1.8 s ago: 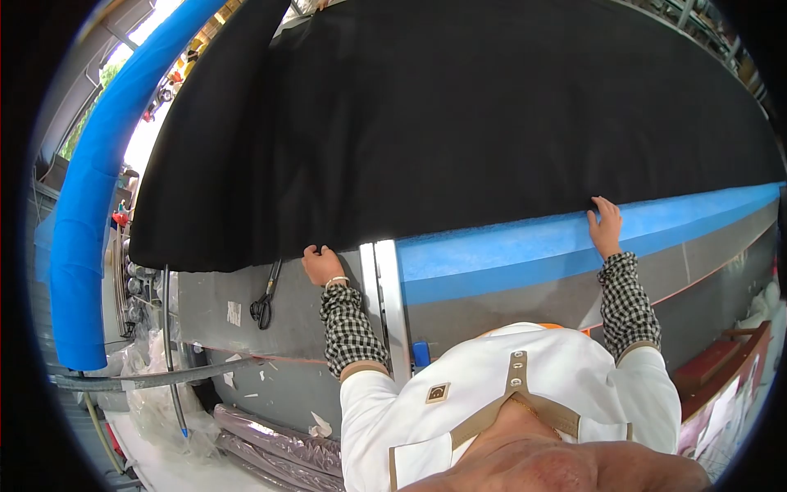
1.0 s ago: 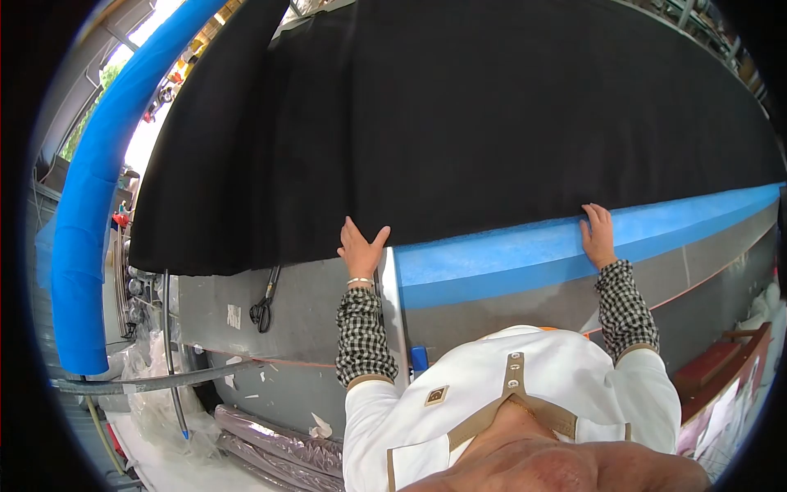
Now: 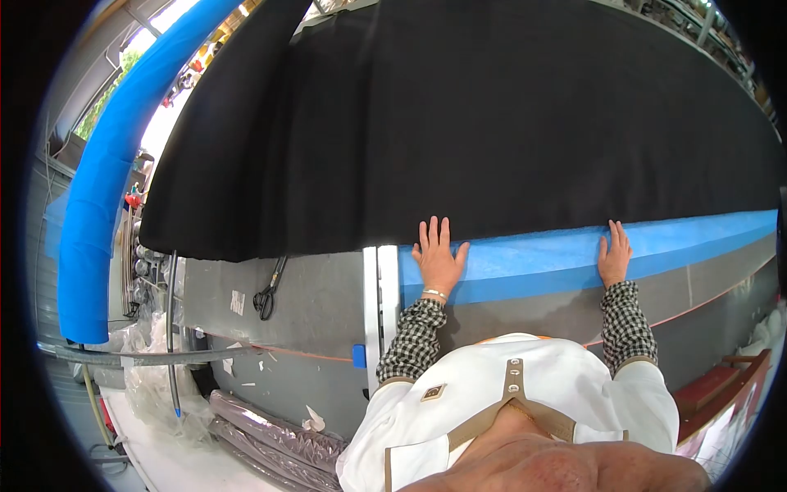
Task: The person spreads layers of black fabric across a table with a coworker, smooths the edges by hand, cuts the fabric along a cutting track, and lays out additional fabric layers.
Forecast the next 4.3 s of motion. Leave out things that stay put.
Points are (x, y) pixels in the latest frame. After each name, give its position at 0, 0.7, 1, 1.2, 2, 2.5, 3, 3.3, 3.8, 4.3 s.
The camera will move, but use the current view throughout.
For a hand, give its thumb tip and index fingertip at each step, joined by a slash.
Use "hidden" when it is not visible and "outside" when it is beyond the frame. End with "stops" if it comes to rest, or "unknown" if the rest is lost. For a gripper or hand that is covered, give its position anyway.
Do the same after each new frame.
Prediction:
aluminum cutting track: (381, 301) (381, 301) (381, 301) (381, 301) (381, 301) (407, 358) (407, 353) (406, 352) (407, 356) (405, 364)
left hand: (465, 245)/(445, 220) (459, 294)/(448, 278) (462, 320)/(450, 304) (465, 331)/(454, 317) (363, 413)/(370, 406) (366, 402)/(371, 403) (366, 392)/(362, 396) (367, 392)/(368, 395) stops
right hand: (604, 238)/(612, 220) (593, 241)/(602, 224) (585, 241)/(594, 223) stops

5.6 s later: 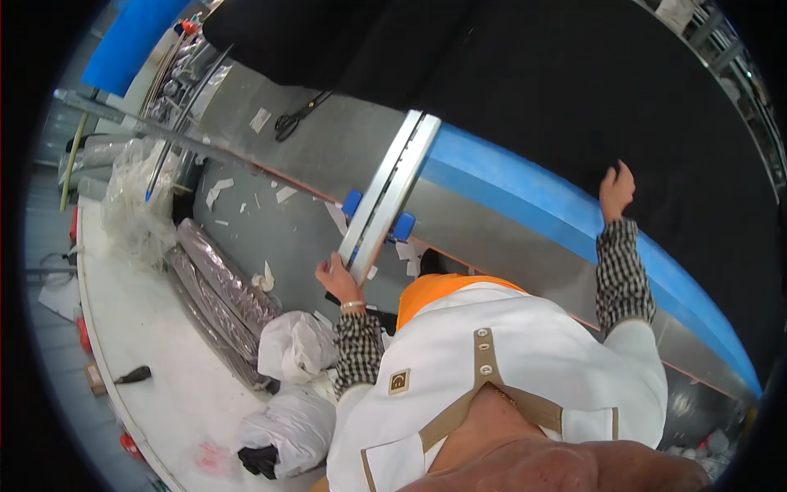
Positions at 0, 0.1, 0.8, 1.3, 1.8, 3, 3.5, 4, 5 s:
long black fabric from roll: (344, 43) (344, 43) (344, 43) (344, 43) (344, 43) (344, 43) (388, 10) (385, 1) outside
aluminum cutting track: (389, 197) (386, 188) (389, 165) (392, 171) (407, 134) (391, 48) (391, 48) (391, 48) hidden
left hand: (332, 254)/(326, 259) (330, 256)/(333, 259) (327, 264)/(341, 261) (337, 273)/(334, 269) (323, 270)/(337, 268) (355, 127)/(358, 137) (377, 88)/(373, 85) (411, 33)/(414, 32) outside
right hand: (612, 168)/(619, 161) (592, 136)/(600, 131) (462, 88)/(469, 73) (462, 88)/(470, 72) (464, 105)/(472, 75) (461, 149)/(425, 106) (519, 314)/(508, 297) (540, 166)/(536, 150) (534, 277)/(534, 286)

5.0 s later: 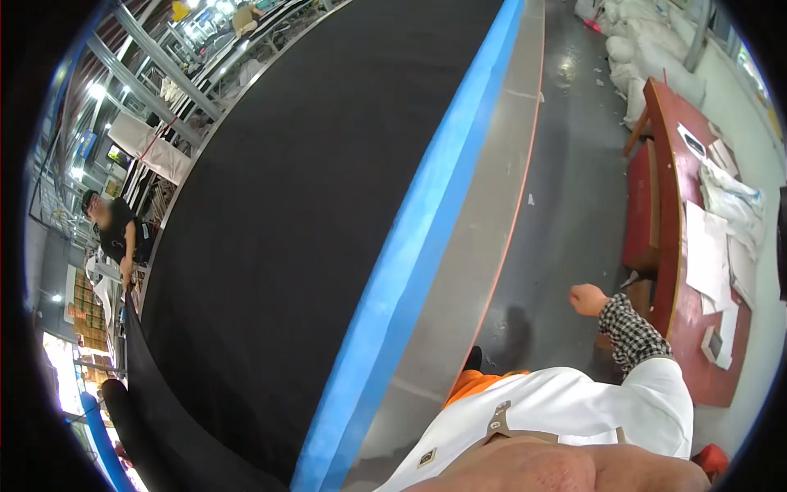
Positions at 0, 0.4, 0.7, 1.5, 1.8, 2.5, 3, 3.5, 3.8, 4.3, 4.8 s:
long black fabric from roll: (172, 437) (104, 391) (112, 361) (167, 148) (220, 58) outside outside outside outside outside outside
left hand: (257, 445)/(252, 447) (211, 454)/(203, 455) (209, 427)/(199, 427) (215, 191)/(206, 190) (261, 94)/(250, 92) (413, 13)/(401, 12) (456, 7)/(449, 4) (480, 12)/(473, 9) (489, 11)/(483, 8) (504, 14)/(500, 12) (518, 9)/(513, 7)
right hand: (571, 298)/(573, 298) (570, 298)/(571, 301) (540, 214)/(542, 217) (585, 125)/(588, 130) (619, 181)/(622, 190) (576, 48)/(577, 51) (596, 77)/(597, 79) (572, 41)/(573, 44) (591, 62)/(592, 64) (563, 31)/(564, 32) (548, 20)/(548, 20)

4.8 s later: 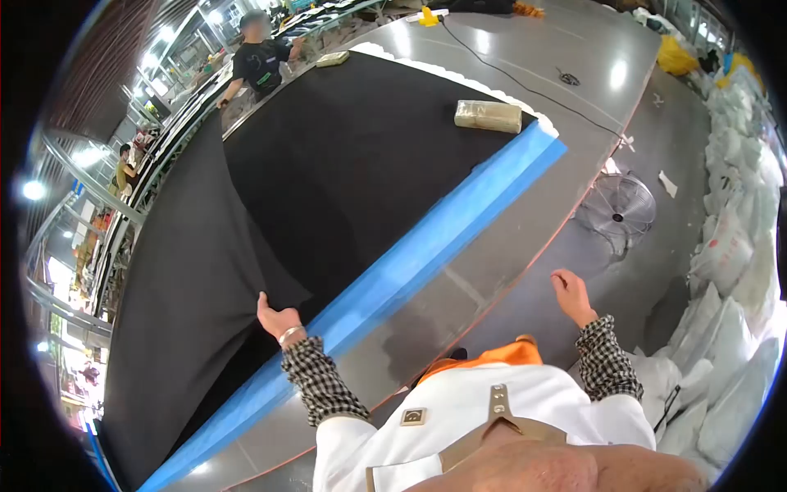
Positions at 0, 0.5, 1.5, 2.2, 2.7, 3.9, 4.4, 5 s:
long black fabric from roll: (184, 283) (421, 92) (431, 103) (410, 142) (393, 178) (402, 135) (400, 128) (393, 133)
tape-wrapped weight block: (488, 116) (488, 116) (512, 106) (554, 117) stops
left hand: (287, 305)/(267, 290) (501, 125)/(490, 109) (489, 133)/(485, 117) (512, 114)/(508, 117) (466, 172)/(470, 175) (396, 193)/(395, 193) (347, 261)/(321, 259) (402, 211)/(406, 215)
right hand: (558, 273)/(556, 272) (583, 142)/(580, 141) (526, 124)/(517, 105) (515, 106)/(507, 121) (511, 117)/(513, 120) (524, 110)/(521, 113) (521, 116)/(517, 120) (521, 125)/(521, 128)

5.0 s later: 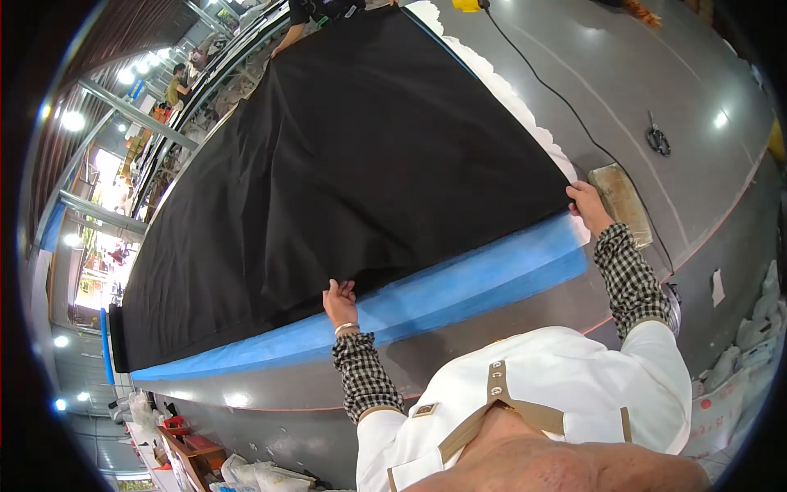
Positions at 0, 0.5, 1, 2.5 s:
long black fabric from roll: (326, 178) (343, 177) (328, 181) (357, 189)
left hand: (327, 280)/(333, 285) (290, 291)/(299, 291) (303, 294)/(310, 293) (325, 299)/(329, 302)

